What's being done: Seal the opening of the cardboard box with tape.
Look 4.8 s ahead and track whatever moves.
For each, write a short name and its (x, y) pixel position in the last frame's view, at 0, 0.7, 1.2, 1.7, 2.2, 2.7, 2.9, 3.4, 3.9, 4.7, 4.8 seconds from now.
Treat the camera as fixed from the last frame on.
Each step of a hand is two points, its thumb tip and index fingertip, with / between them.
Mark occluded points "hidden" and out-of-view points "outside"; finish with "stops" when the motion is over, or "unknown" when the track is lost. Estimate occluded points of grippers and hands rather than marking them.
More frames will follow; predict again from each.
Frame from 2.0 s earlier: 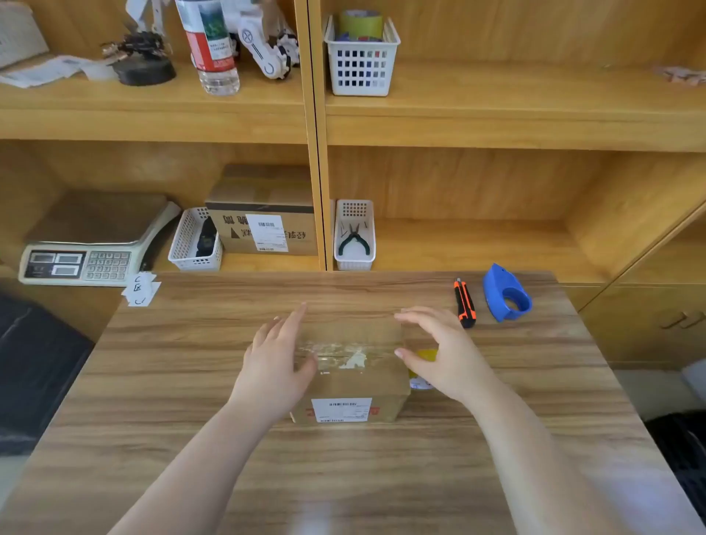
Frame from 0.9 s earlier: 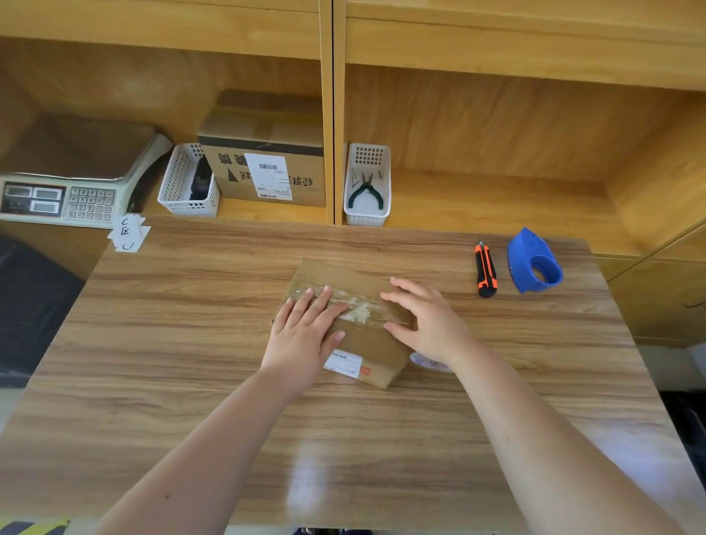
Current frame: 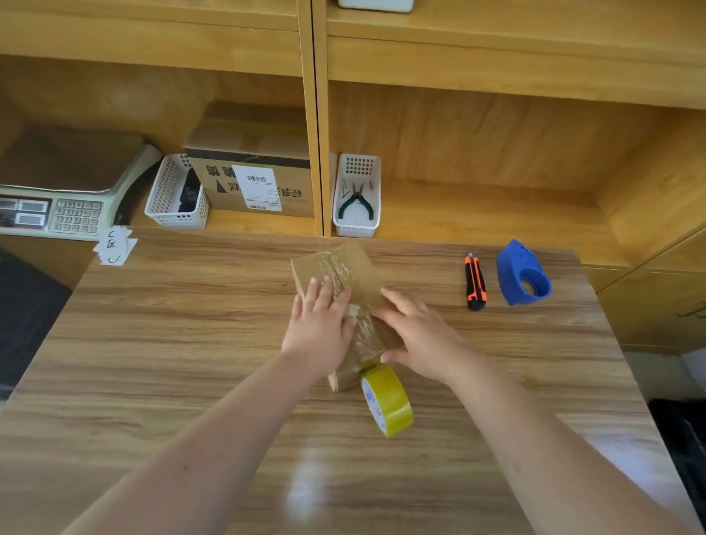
small taped cardboard box: (346, 311) (344, 292) (349, 284) (348, 290) stops
yellowish packing tape roll: (387, 400) (344, 373) (344, 373) (344, 373) (342, 371) (341, 370) (341, 373) (341, 382) stops
orange and black utility knife: (474, 282) (474, 282) (474, 282) (474, 282) (474, 282) (472, 279) (475, 284) (433, 301) (419, 335) (384, 312) (371, 306)
left hand: (352, 315)/(346, 281) (343, 313)/(346, 275) (345, 305)/(349, 264) (321, 317)/(300, 304) (342, 342)/(345, 362) (346, 347)/(342, 363) (345, 350)/(342, 367) (344, 369)/(343, 365) stops
right hand: (379, 355)/(371, 306) (348, 336)/(348, 290) (346, 327)/(351, 282) (398, 299)/(399, 278) (470, 296)/(485, 296) (465, 296)/(488, 294) (463, 300)/(471, 300) (434, 319)/(425, 312) (422, 327)/(411, 344) (379, 310)/(376, 318) (370, 306)/(368, 311)

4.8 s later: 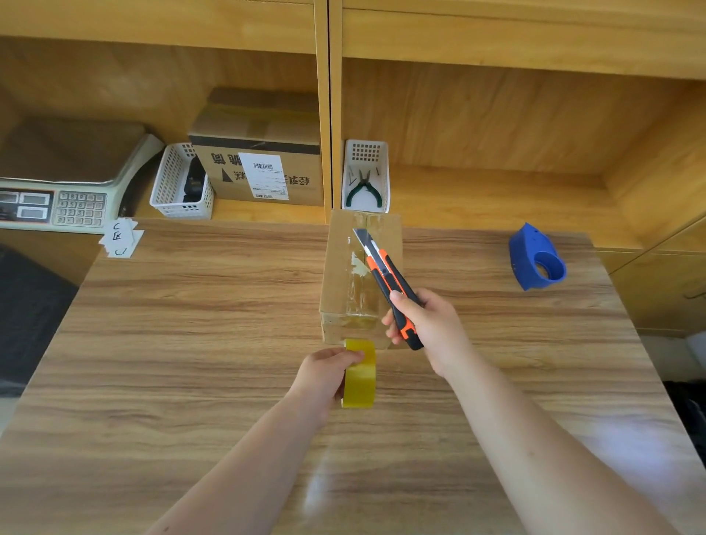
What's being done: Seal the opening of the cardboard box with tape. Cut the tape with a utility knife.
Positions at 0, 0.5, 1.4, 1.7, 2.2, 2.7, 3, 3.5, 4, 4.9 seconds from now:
yellowish packing tape roll: (359, 374) (357, 368) (357, 397) (358, 396) (359, 399) (358, 403) (358, 402) (357, 404) (341, 414) (316, 417)
orange and black utility knife: (392, 291) (387, 279) (413, 328) (412, 350) (406, 351) (414, 356) (409, 356) (409, 360) (420, 388) (407, 439)
left hand: (365, 355)/(360, 355) (364, 345)/(358, 350) (365, 370)/(359, 373) (365, 370)/(359, 372) (366, 372)/(358, 370) (367, 378)/(359, 376) (364, 377)/(354, 378) (365, 380)/(353, 382) (354, 402)/(344, 398) (310, 492)/(321, 456)
right hand: (392, 291)/(388, 296) (390, 281)/(386, 281) (426, 344)/(425, 341) (428, 359)/(427, 351) (420, 355)/(422, 346) (429, 357)/(433, 349) (423, 359)/(426, 351) (422, 362)/(428, 353) (431, 397)/(431, 385) (411, 438)/(427, 439)

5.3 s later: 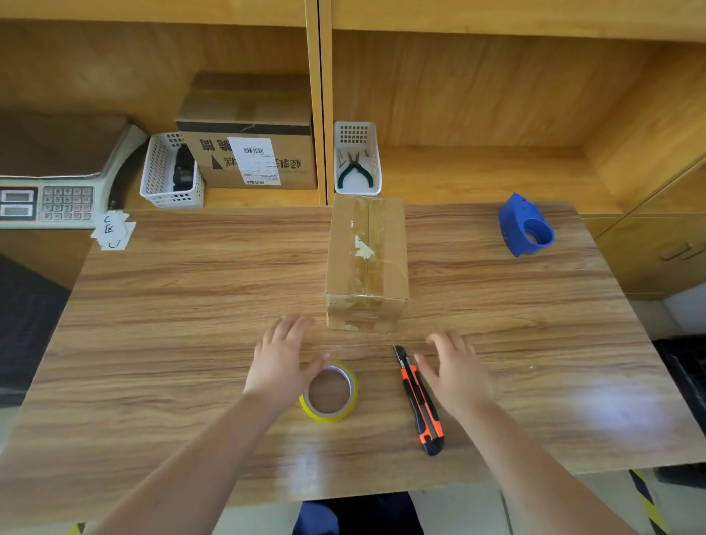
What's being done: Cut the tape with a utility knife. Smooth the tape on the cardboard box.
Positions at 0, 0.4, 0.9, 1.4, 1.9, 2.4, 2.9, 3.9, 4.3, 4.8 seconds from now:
yellowish packing tape roll: (328, 392) (328, 392) (328, 392) (328, 392) (328, 392) (328, 392) (328, 392) (330, 388) (344, 372) (352, 367)
left hand: (328, 349)/(313, 314) (359, 307)/(354, 259) (370, 313)/(366, 269) (366, 314)/(361, 284) (366, 315)/(359, 281) (362, 327)/(355, 284) (357, 317)/(359, 278) (349, 370)/(348, 353) (340, 359)/(342, 339) (337, 358)/(341, 337)
right hand: (418, 350)/(427, 339) (380, 303)/(388, 273) (372, 302)/(379, 282) (376, 306)/(382, 284) (374, 307)/(383, 287) (372, 314)/(384, 290) (380, 311)/(384, 290) (351, 416)/(363, 360) (360, 394)/(364, 354) (366, 376)/(366, 353)

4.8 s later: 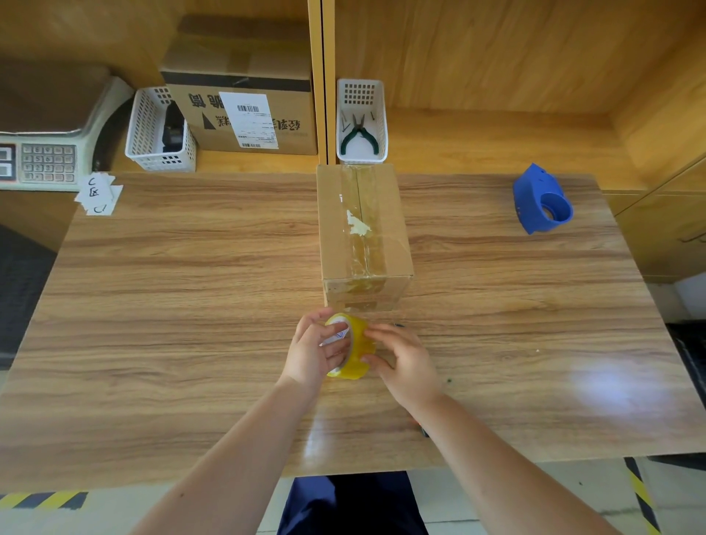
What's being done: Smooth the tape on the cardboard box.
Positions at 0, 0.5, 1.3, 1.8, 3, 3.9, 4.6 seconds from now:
yellowish packing tape roll: (349, 345) (355, 344) (361, 362) (377, 320) (397, 212) (395, 201) (391, 198)
left hand: (334, 337)/(338, 315) (369, 374)/(364, 318) (380, 344)/(363, 328) (387, 325)/(373, 277) (379, 128)/(384, 143) (392, 118)/(396, 137) (370, 112)/(387, 153)
right hand: (363, 355)/(364, 332) (367, 337)/(367, 337) (370, 297)/(366, 306) (380, 249)/(364, 227) (417, 138)/(445, 61) (413, 138)/(415, 90) (409, 145)/(408, 106)

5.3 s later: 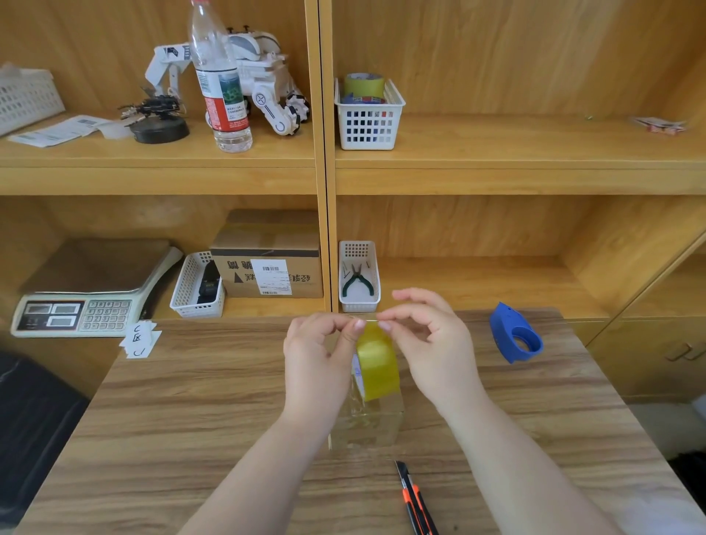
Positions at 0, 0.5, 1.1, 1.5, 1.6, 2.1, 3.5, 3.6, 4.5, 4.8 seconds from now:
yellowish packing tape roll: (375, 362) (366, 377) (368, 383) (371, 375) (369, 376) (369, 372) (361, 365) (355, 362) stops
left hand: (360, 317)/(364, 327) (368, 347)/(347, 311) (358, 332)/(367, 332) (384, 356)/(355, 329) (384, 350)/(360, 327) (373, 351)/(358, 323) (368, 368)/(354, 322) (362, 362)/(349, 318) (350, 352)/(336, 311) (357, 367)/(352, 317)
right hand: (382, 322)/(375, 317) (369, 337)/(361, 339) (374, 342)/(368, 342) (376, 337)/(369, 337) (375, 338)/(367, 338) (374, 327)/(370, 327) (369, 338)/(373, 327) (367, 339)/(373, 324) (359, 374)/(370, 330) (332, 415)/(355, 330)

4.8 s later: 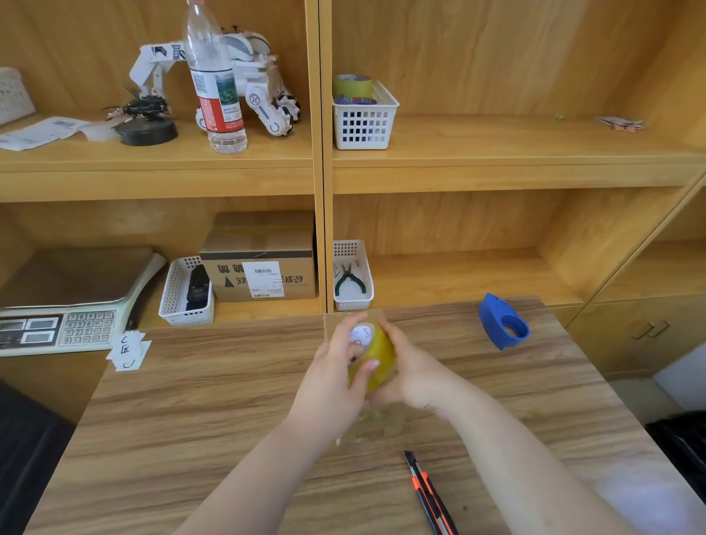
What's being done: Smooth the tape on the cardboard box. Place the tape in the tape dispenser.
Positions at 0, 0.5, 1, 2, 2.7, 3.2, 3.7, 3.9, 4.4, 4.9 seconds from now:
yellowish packing tape roll: (370, 355) (364, 351) (411, 327) (550, 291) (567, 283) (564, 292) (558, 306) (556, 309) (548, 318) (553, 314)
left hand: (375, 358)/(368, 310) (363, 345)/(350, 310) (384, 314)/(386, 308) (560, 314)/(522, 276) (577, 302)/(544, 266) (573, 308)/(543, 274) (568, 317)/(540, 288) (565, 321)/(539, 294) (550, 329)/(532, 301) (547, 321)/(541, 293)
right hand: (356, 407)/(367, 324) (348, 400)/(374, 324) (405, 368)/(423, 301) (548, 318)/(557, 279) (567, 300)/(587, 270) (562, 307)/(580, 279) (553, 322)/(567, 303) (550, 322)/(566, 304) (541, 328)/(557, 316) (551, 326)/(566, 311)

